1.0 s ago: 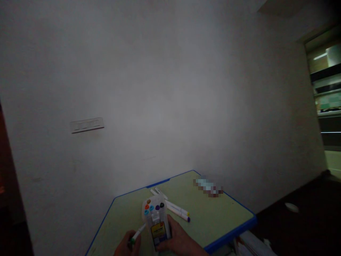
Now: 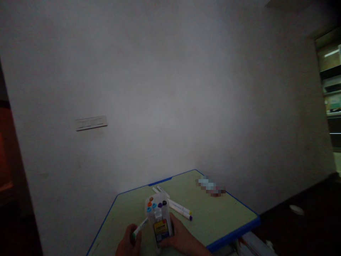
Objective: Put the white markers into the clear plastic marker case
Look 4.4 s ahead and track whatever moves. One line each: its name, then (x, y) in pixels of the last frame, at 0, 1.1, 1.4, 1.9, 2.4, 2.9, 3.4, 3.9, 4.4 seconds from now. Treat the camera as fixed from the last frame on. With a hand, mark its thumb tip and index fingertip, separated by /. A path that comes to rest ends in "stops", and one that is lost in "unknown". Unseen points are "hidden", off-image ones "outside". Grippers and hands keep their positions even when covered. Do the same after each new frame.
left hand: (138, 230)/(138, 229) (137, 240)/(140, 234) (138, 236)/(140, 233) (138, 235)/(139, 228) (139, 235)/(140, 231) (138, 231)/(139, 229) (139, 234)/(140, 229) (139, 232)/(141, 232) (138, 231)/(139, 232)

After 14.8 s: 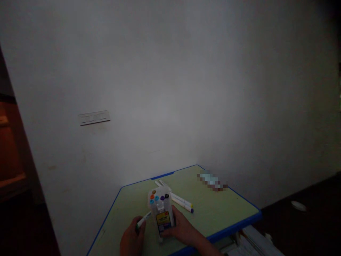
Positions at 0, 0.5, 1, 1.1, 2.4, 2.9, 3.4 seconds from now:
white marker with green cap: (143, 220) (144, 219) (144, 219) (144, 220) (119, 204) (156, 190) (157, 197)
left hand: (143, 221)/(144, 219) (142, 221)/(144, 220) (143, 222)/(144, 217) (143, 221)/(145, 218) (110, 211)/(105, 208) (159, 189)/(158, 183) (147, 205)/(148, 197)

